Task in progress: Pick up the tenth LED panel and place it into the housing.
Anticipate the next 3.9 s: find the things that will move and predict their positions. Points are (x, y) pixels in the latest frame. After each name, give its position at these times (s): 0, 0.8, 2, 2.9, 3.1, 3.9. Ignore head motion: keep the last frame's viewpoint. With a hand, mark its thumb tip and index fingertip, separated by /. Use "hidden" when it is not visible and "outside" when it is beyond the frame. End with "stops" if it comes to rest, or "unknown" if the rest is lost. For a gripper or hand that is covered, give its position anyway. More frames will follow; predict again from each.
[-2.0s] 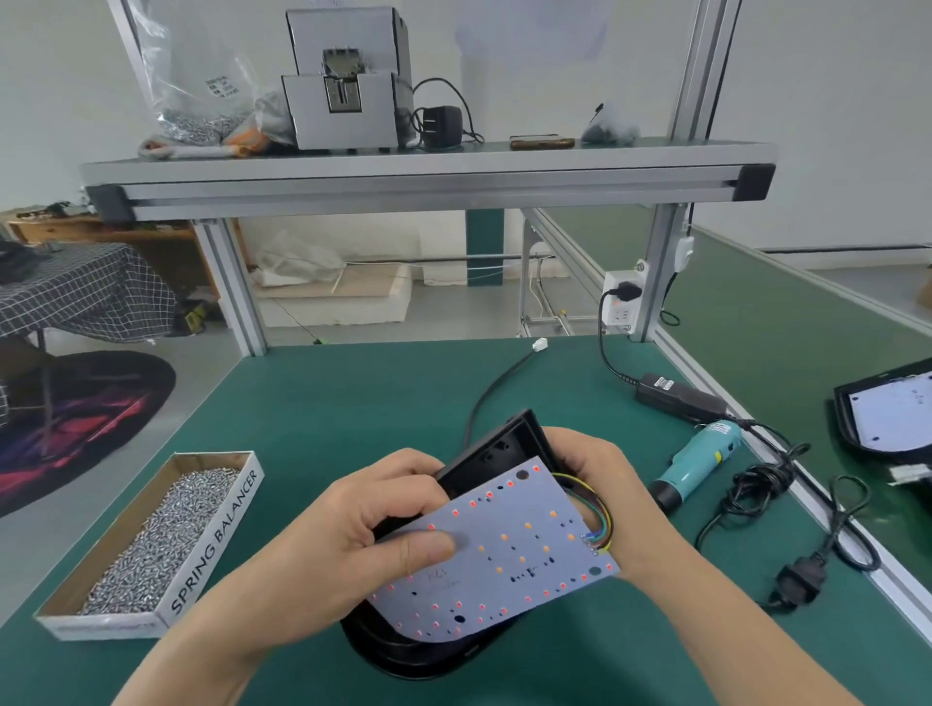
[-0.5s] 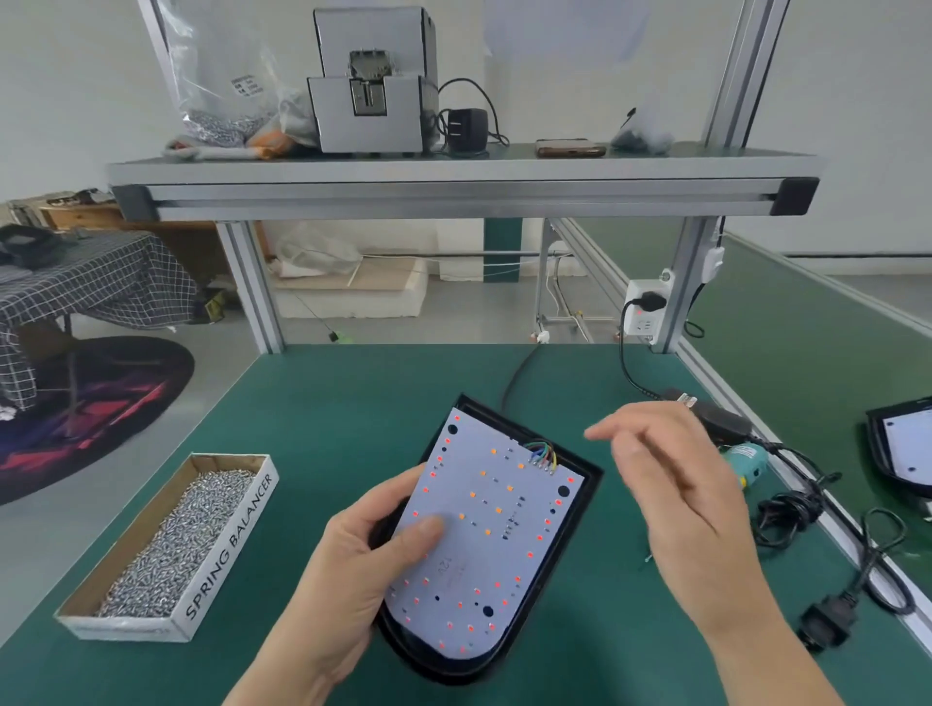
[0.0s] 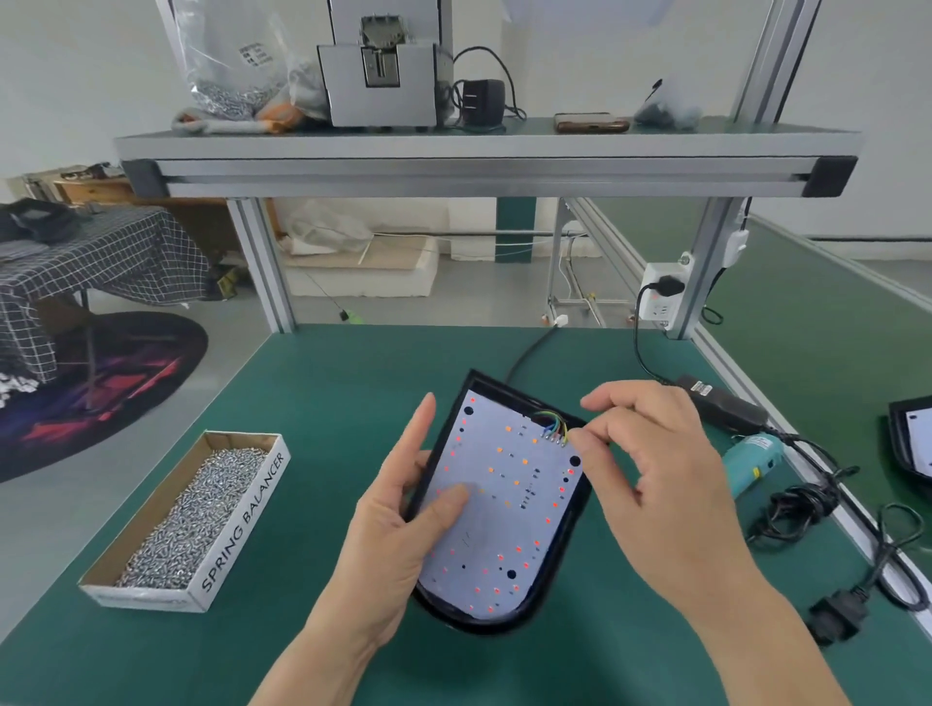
white LED panel: (498, 505) (507, 575) (488, 573) hidden hidden hidden
black plastic housing: (498, 505) (509, 575) (490, 577) (436, 565) (449, 549) (445, 582)
black cable with white connector: (524, 357) (497, 381) (480, 390) (558, 427) (479, 448) (473, 446)
left hand: (474, 488)/(437, 403) (494, 501)/(486, 463) (478, 500)/(467, 478) (420, 534)/(420, 504) (415, 512)/(435, 484) (464, 491)/(447, 499)
right hand: (578, 427)/(585, 456) (573, 422)/(509, 436) (523, 482)/(533, 495) (538, 505)/(561, 517) (526, 472)/(572, 505) (488, 480)/(512, 512)

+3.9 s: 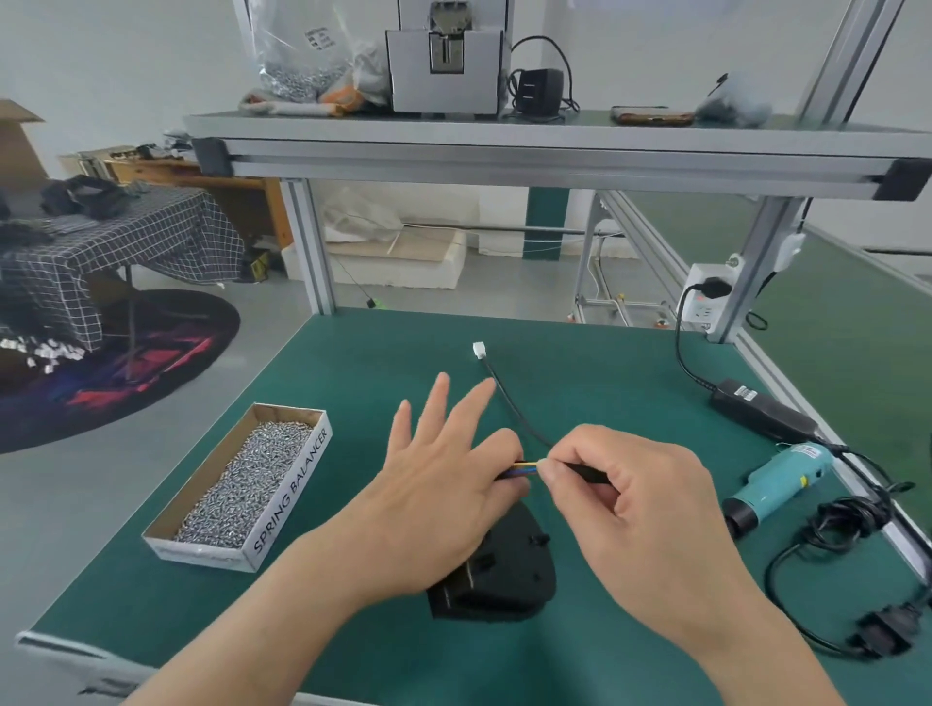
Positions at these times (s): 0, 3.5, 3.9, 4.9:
white LED panel: hidden (502, 530) (586, 547) (570, 532)
black plastic housing: (495, 560) (514, 527) (587, 526) (586, 519)
black cable with white connector: (532, 429) (570, 495) (574, 414) (573, 409)
left hand: (518, 474)/(496, 481) (538, 510)/(497, 397) (557, 506)/(587, 458) (561, 500)/(556, 469)
right hand: (549, 463)/(572, 496) (597, 436)/(593, 390) (618, 510)/(589, 426) (601, 531)/(588, 467)

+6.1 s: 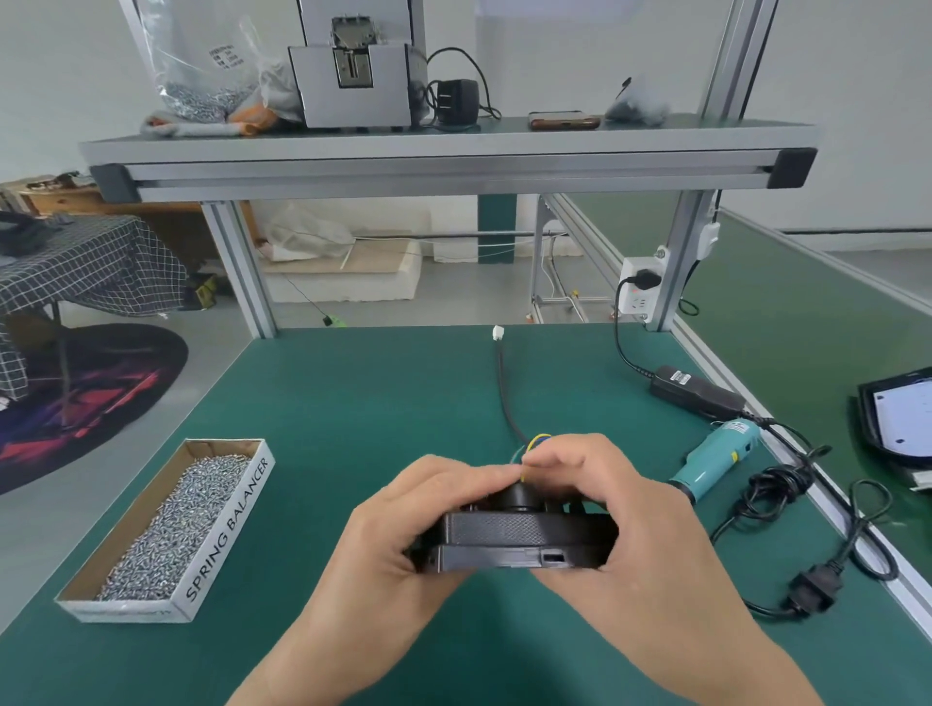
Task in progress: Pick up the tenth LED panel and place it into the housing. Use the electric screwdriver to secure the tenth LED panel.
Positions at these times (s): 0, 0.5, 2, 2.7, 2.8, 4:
black plastic housing: (517, 534) (514, 534) (477, 533) stops
black cable with white connector: (507, 410) (509, 413) (525, 379) stops
left hand: (491, 532)/(515, 466) (499, 538)/(510, 478) (414, 454)/(407, 469) (195, 496)/(203, 505) (183, 494)/(202, 500) (490, 474)/(502, 480)
right hand: (531, 556)/(523, 462) (538, 536)/(518, 490) (507, 534)/(513, 478) stops

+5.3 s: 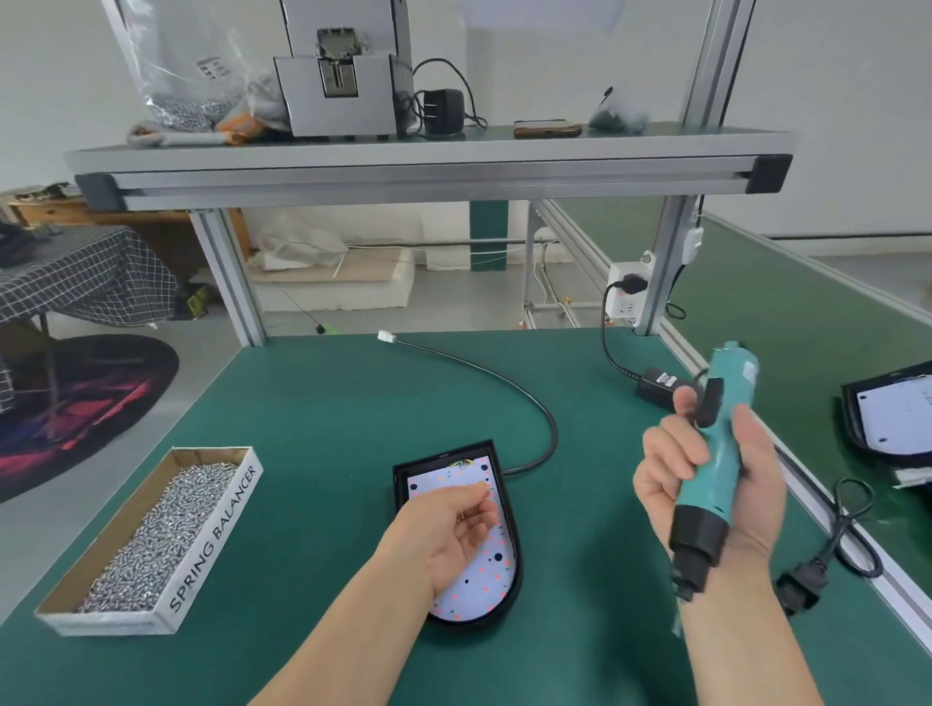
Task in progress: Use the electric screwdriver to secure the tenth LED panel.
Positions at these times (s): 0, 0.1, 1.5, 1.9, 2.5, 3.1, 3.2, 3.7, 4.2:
teal electric screwdriver: (714, 463) (686, 453) (615, 402) (617, 404) (626, 408) (588, 367) (573, 366) (561, 372) (548, 373)
small silver screw: hidden hidden (479, 484) (479, 484) (486, 483) (509, 476) (506, 477) (498, 480) (496, 481)
left hand: (489, 494)/(491, 498) (489, 493)/(489, 498) (479, 488)/(486, 494) (479, 490)/(486, 495) (471, 472)/(487, 491) (493, 499)/(474, 494) (490, 500)/(477, 492) (496, 498)/(490, 480) (493, 497)/(492, 475)
right hand: (723, 404)/(675, 397) (687, 400)/(663, 394) (575, 370)/(590, 376) (576, 375)/(592, 382) (591, 373)/(609, 386) (546, 349)/(551, 365) (533, 354)/(542, 377) (520, 363)/(530, 381) (509, 363)/(525, 385)

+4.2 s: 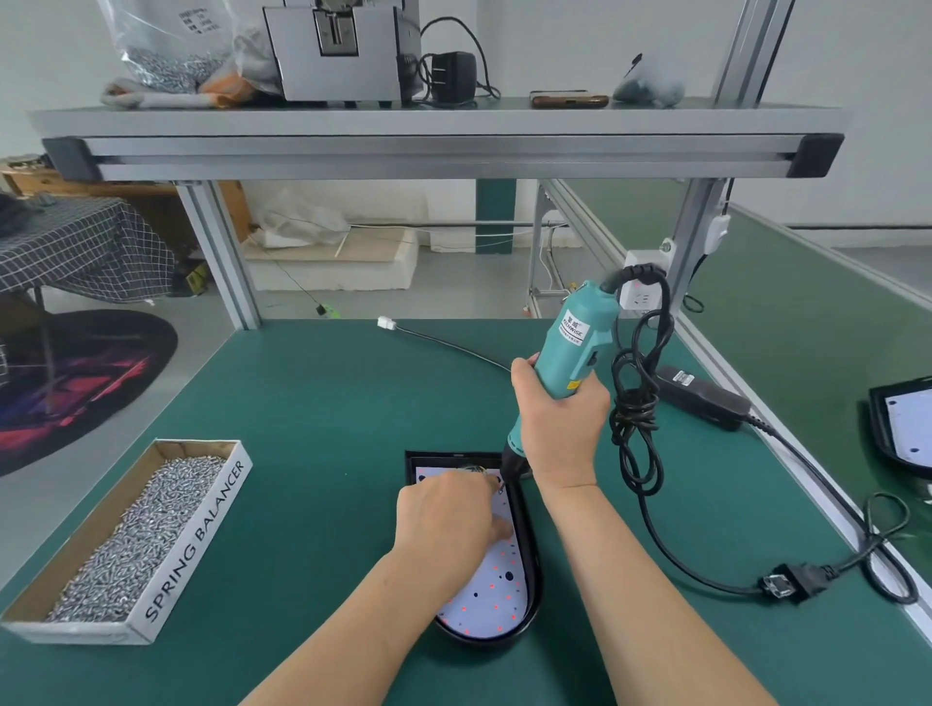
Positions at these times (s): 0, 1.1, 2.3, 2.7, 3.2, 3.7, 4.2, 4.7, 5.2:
white LED panel: (478, 553) (478, 553) (478, 553) (478, 553) (478, 553) (478, 553) (478, 553) (452, 555) (465, 555)
black plastic housing: (476, 547) (476, 547) (476, 547) (476, 547) (476, 547) (476, 547) (476, 547) (451, 552) (464, 555)
teal electric screwdriver: (562, 373) (724, 460) (686, 470) (682, 472) (674, 468) (678, 470) (675, 467) (629, 453) (582, 464)
small silver screw: hidden hidden (468, 546) (474, 555) (483, 543) (485, 549) (487, 546) (473, 587) (471, 611)
left hand: (496, 502)/(496, 478) (432, 519)/(449, 491) (462, 565)/(471, 557) (467, 569)/(480, 555) (472, 549)/(496, 538) (471, 536)/(494, 548) (477, 546)/(491, 566) (437, 521)/(369, 541) (453, 537)/(439, 525)
right hand: (520, 361)/(536, 384) (702, 400)/(706, 423) (655, 407)/(658, 438) (646, 408)/(656, 437) (645, 411)/(655, 431) (644, 414)/(666, 435) (641, 413)/(658, 442) (574, 411)/(581, 439) (523, 437)/(530, 467)

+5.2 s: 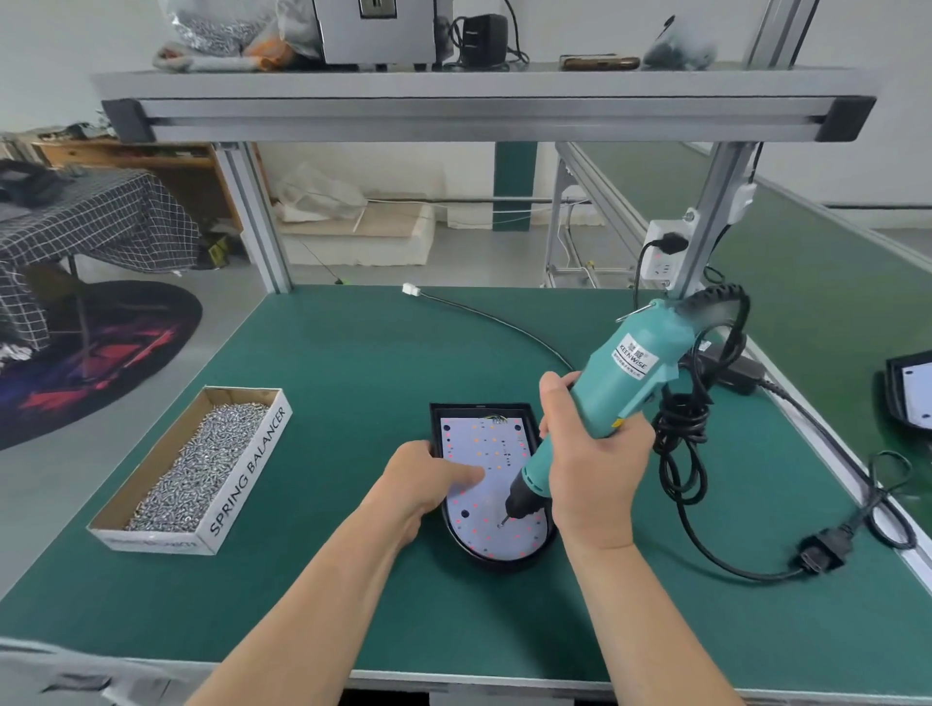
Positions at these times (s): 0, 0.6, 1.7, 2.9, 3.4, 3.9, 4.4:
teal electric screwdriver: (604, 400) (587, 398) (637, 378) (703, 405) (708, 407) stops
left hand: (478, 479)/(465, 470) (479, 476)/(464, 469) (447, 437)/(411, 479) (474, 453)/(485, 462) (497, 483)/(511, 469) (505, 483)/(509, 467) (503, 477)/(520, 466)
right hand: (551, 376)/(556, 404) (530, 379)/(540, 411) (589, 334)/(597, 368) (692, 341)/(687, 372) (694, 343)/(694, 375) (694, 348)/(694, 377) (697, 352)/(690, 381)

